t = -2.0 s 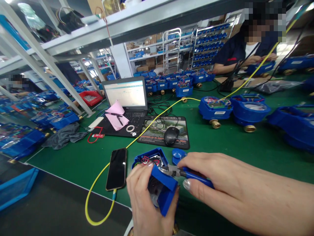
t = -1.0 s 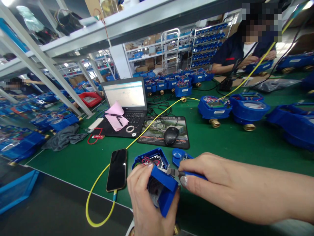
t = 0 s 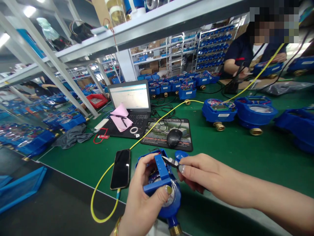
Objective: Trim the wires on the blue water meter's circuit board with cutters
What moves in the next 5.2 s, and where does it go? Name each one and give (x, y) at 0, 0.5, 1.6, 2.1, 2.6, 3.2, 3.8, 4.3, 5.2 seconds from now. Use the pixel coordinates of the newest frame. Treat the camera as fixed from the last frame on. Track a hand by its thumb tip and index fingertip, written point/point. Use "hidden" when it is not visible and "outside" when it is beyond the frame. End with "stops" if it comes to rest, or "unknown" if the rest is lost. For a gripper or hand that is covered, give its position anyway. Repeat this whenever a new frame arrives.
blue-handled wire cutters: (181, 168) (196, 156) (168, 154) (168, 155) (168, 155) (167, 155) (166, 155) (170, 155) (184, 185)
blue display housing with circuit board: (159, 176) (147, 173) (143, 174) (144, 175) (143, 176) (144, 176) (142, 177) (143, 177) (161, 191)
left hand: (170, 184)/(157, 157) (144, 177)/(144, 155) (138, 161)/(140, 161) (135, 160)/(140, 162) (134, 161)/(140, 163) (134, 162)/(138, 164) (132, 165)/(138, 166) (134, 165)/(142, 164) (167, 194)/(155, 168)
right hand: (178, 170)/(192, 188) (194, 157)/(192, 163) (171, 149)/(166, 146) (171, 150)/(169, 151) (174, 148)/(169, 152) (173, 149)/(169, 152) (174, 148)/(171, 152) (177, 149)/(170, 149) (184, 191)/(179, 202)

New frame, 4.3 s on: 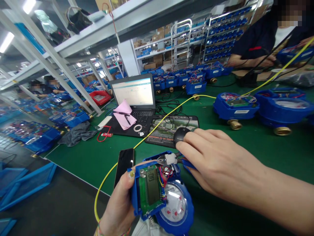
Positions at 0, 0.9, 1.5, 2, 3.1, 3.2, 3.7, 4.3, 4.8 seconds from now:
blue-handled wire cutters: (181, 160) (201, 204) (204, 197) (204, 196) (218, 209) (218, 212) (219, 171) (178, 164) (182, 164)
blue display housing with circuit board: (149, 188) (171, 207) (174, 207) (175, 206) (176, 203) (175, 204) (150, 194) (147, 193) (148, 196)
left hand: (138, 173)/(148, 171) (178, 210)/(164, 179) (184, 208)/(167, 178) (190, 210)/(166, 177) (188, 206)/(166, 175) (188, 208)/(165, 177) (139, 208)/(144, 165) (135, 175)/(146, 169) (141, 179)/(154, 166)
right hand: (189, 154)/(180, 152) (203, 214)/(195, 225) (205, 206)/(207, 225) (205, 206)/(215, 231) (205, 208)/(212, 220) (204, 207)/(209, 221) (217, 177)/(214, 184) (182, 165)/(175, 155) (188, 165)/(182, 159)

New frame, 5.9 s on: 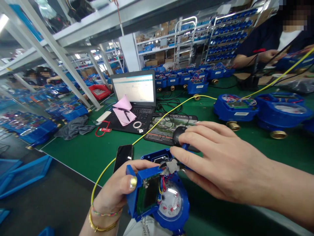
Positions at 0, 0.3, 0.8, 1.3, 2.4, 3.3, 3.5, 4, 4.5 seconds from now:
blue-handled wire cutters: (179, 166) (179, 167) (177, 166) (175, 168) (207, 131) (210, 130) stops
blue display housing with circuit board: (146, 191) (146, 193) (145, 191) (144, 192) hidden (157, 165) (182, 178) hidden hidden
blue water meter body: (168, 194) (168, 194) (168, 194) (168, 194) (168, 194) (177, 212) outside outside hidden
right hand: (184, 164)/(174, 155) (185, 163)/(175, 155) (181, 166)/(174, 160) (180, 166)/(169, 156) (201, 135)/(204, 127) (184, 190)/(180, 169) (239, 218)/(222, 187) outside unknown

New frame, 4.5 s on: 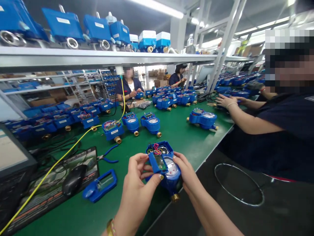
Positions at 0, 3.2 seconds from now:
blue meter cover frame with round cap: (100, 186) (107, 173)
left hand: (160, 172)/(147, 158) outside/(157, 218)
right hand: (172, 156)/(171, 153) (111, 174)/(110, 169)

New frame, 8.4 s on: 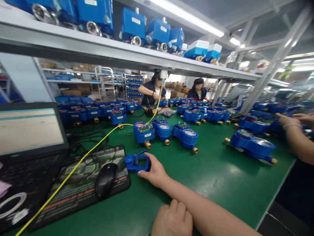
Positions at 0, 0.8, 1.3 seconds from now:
blue meter cover frame with round cap: (137, 163) (130, 164) (133, 167)
left hand: (184, 214)/(184, 222) (189, 216)/(184, 227) outside
right hand: (140, 174)/(143, 154) (139, 170)/(140, 156) (143, 173)/(144, 169)

